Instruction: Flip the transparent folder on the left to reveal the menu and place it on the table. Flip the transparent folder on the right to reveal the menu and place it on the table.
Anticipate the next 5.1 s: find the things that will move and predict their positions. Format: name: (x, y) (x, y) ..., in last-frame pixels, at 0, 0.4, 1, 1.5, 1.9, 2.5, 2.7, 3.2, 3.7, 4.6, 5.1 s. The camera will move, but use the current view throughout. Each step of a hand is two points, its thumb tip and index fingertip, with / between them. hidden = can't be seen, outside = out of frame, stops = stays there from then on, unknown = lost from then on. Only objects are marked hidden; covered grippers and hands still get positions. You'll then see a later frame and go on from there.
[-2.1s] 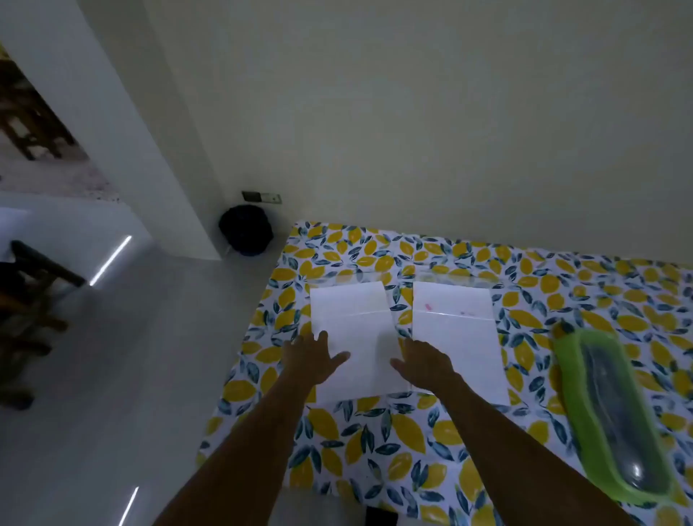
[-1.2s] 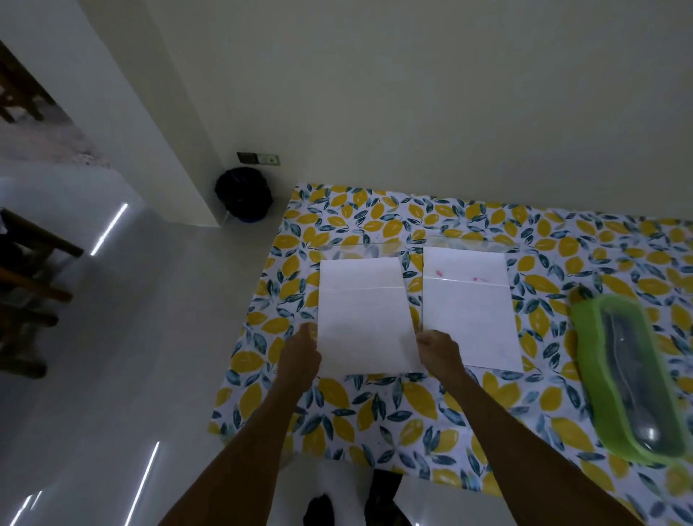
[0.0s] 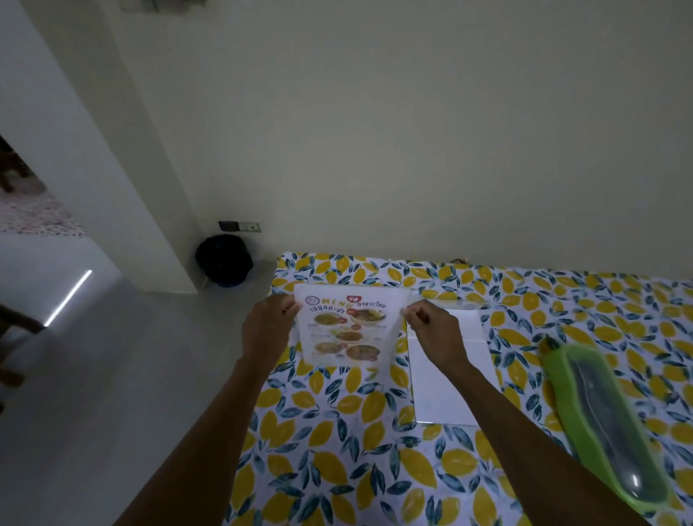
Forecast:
Thai food menu in clear holder: (350, 329) (351, 314) stops
Chinese food menu in clear holder: (453, 364) (453, 364) (453, 364) (453, 364) (453, 364) (453, 364) (453, 364) (453, 364) (460, 365) (510, 418) (495, 364)
left hand: (296, 300)/(286, 318) (303, 284)/(297, 294) (309, 291)/(299, 282) (325, 326)/(306, 307) (388, 383)/(366, 351) (436, 390)/(414, 369) (440, 398)/(419, 383) (442, 413)/(417, 400) (448, 418)/(418, 396) (465, 426)/(446, 398) (449, 332)/(438, 325)
right hand: (406, 309)/(410, 321) (402, 289)/(403, 298) (402, 294)/(403, 300) (414, 337)/(419, 330) (457, 404)/(464, 391) (527, 415)/(529, 401) (520, 410)/(520, 400) (510, 413)/(510, 407) (514, 421)/(516, 412) (604, 453)/(605, 430) (575, 351)/(571, 352)

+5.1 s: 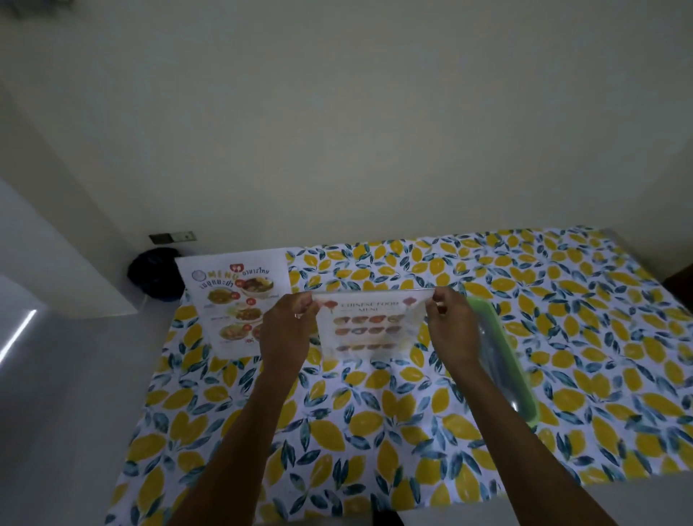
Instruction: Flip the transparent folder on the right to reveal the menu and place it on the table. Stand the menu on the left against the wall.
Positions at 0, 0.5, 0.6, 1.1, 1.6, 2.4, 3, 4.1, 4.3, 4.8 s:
Thai food menu in clear holder: (240, 306) (240, 306) (240, 306) (240, 306) (240, 306) (240, 306) (240, 306) (245, 303) (234, 293) (211, 231)
Chinese food menu in clear holder: (370, 324) (367, 308) stops
left hand: (316, 301)/(311, 296) (322, 288)/(315, 292) (321, 298)/(316, 303) (322, 299)/(312, 309) (339, 320)/(309, 301) (236, 420)/(201, 392) (225, 381)/(196, 364) (208, 326)/(198, 326) (197, 310)/(190, 309) (176, 248)/(171, 249)
right hand: (432, 300)/(431, 301) (415, 291)/(418, 304) (412, 299)/(416, 307) (410, 306)/(416, 307) (410, 322)/(431, 306) (293, 396)/(310, 354) (281, 368)/(296, 338) (287, 324)/(303, 306) (277, 313)/(287, 308) (251, 248)/(265, 239)

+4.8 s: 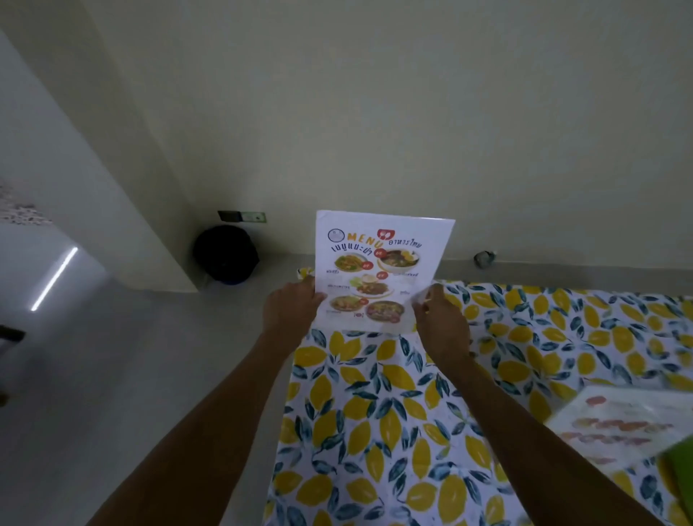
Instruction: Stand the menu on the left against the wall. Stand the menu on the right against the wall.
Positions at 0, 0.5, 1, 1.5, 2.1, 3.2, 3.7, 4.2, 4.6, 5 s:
Thai food menu in clear holder: (376, 274) (363, 247) (356, 245) (356, 245) (357, 244) (356, 251) stops
Chinese food menu in clear holder: (617, 431) (617, 431) (617, 431) (617, 431) (617, 431) (617, 431) (617, 431) (617, 431) (617, 431) (592, 419)
left hand: (323, 289)/(312, 285) (320, 263)/(309, 262) (317, 264)/(307, 259) (316, 260)/(307, 261) (316, 262)/(305, 259) (397, 357)/(359, 314) (525, 490)/(445, 400) outside/(560, 487) (578, 513)/(507, 449) (535, 456)/(511, 439)
right hand: (419, 300)/(434, 288) (399, 271)/(410, 266) (395, 271)/(403, 266) (403, 265)/(404, 268) (405, 266)/(403, 264) (413, 371)/(427, 331) (508, 496)/(514, 433) outside outside/(681, 481) (638, 460)/(636, 452)

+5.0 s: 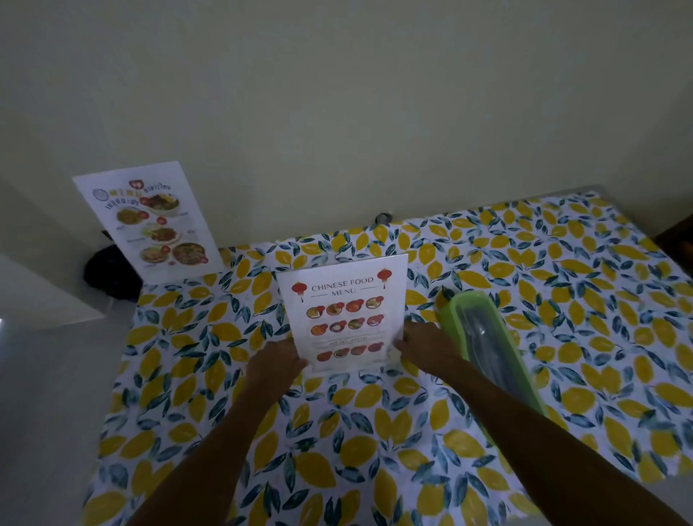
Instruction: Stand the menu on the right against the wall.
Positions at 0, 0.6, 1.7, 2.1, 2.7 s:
Chinese food menu in clear holder: (346, 317) (419, 239) (632, 193) (637, 166) (607, 161)
left hand: (310, 359)/(297, 353) (373, 284)/(364, 274) (574, 240)/(562, 233) (596, 208)/(577, 202) (581, 192)/(567, 191)
right hand: (392, 340)/(403, 336) (470, 269)/(475, 271) (673, 227)/(675, 232) (671, 195)/(674, 198) (635, 178)/(636, 181)

